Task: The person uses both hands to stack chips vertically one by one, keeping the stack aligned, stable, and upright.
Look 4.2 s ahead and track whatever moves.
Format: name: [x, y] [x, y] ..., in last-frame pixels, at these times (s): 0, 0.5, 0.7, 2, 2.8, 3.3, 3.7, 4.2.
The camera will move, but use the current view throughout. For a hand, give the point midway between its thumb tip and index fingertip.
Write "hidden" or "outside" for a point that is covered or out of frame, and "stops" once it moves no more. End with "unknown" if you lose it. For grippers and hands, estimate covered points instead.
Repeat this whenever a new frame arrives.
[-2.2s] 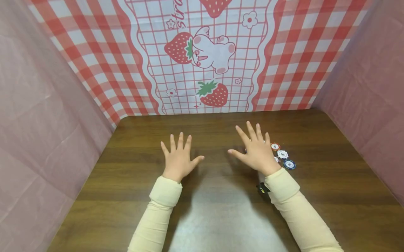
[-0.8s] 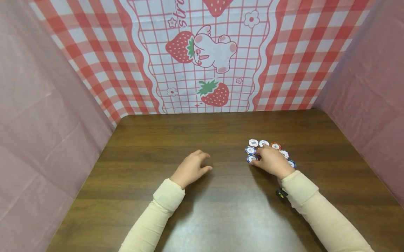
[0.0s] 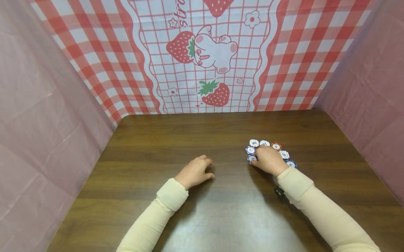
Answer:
dark blue poker chip: [252, 159] [252, 159] [248, 160] [222, 176] stops
left hand: [217, 170] [219, 172] [219, 173] [225, 177] stops
right hand: [257, 162] [258, 161] [254, 162] [227, 178] [225, 178] [233, 172] [242, 167] [263, 162]

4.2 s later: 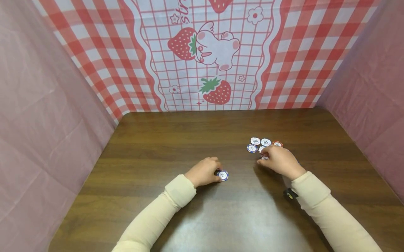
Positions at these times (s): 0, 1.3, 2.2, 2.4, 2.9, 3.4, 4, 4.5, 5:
black poker chip: [265, 159] [262, 159] [240, 164] [236, 167] [227, 172] [225, 173] stops
right hand: [265, 161] [267, 161] [245, 164] [240, 167] [232, 174] [230, 175] [229, 176] [227, 177] [231, 173]

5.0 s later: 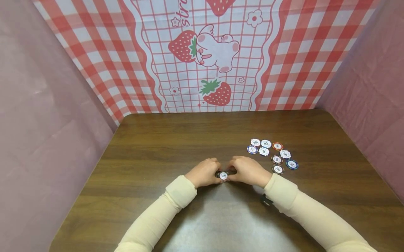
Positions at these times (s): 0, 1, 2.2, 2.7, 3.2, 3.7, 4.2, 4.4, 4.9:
black poker chip: [278, 169] hidden [277, 169] [264, 167] [247, 164] [235, 167] [227, 171] [226, 172] [225, 174]
right hand: [231, 174] [273, 166] [282, 173] [268, 168] [251, 164] [240, 167] [233, 172] [232, 173] [230, 175]

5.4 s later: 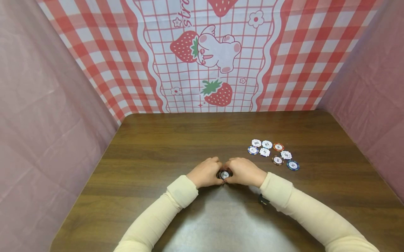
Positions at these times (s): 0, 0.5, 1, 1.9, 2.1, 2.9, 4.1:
light blue poker chip: [293, 165] [293, 165] [293, 165] [293, 165] [293, 165] [292, 164] [284, 161]
right hand: [229, 177] [229, 178] [235, 170] [287, 159] [292, 160] [295, 169] [289, 164]

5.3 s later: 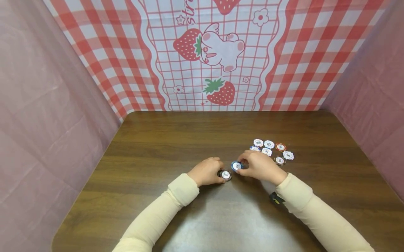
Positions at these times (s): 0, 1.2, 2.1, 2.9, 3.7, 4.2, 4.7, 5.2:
light blue poker chip: [237, 166] [225, 173] stops
right hand: [241, 166] [231, 175] [230, 176] [238, 168] [275, 164] [284, 167] [281, 163] [280, 161]

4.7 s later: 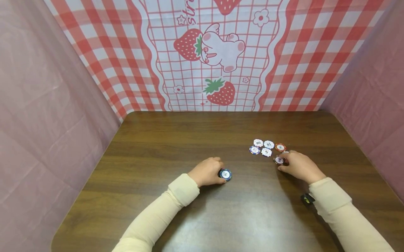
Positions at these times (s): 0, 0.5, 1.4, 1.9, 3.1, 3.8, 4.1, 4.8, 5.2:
brown poker chip: [279, 160] [279, 160] [279, 162] [273, 159] [234, 167] [228, 172] stops
right hand: [281, 163] [280, 161] [283, 164] [277, 162] [237, 167] [232, 173] stops

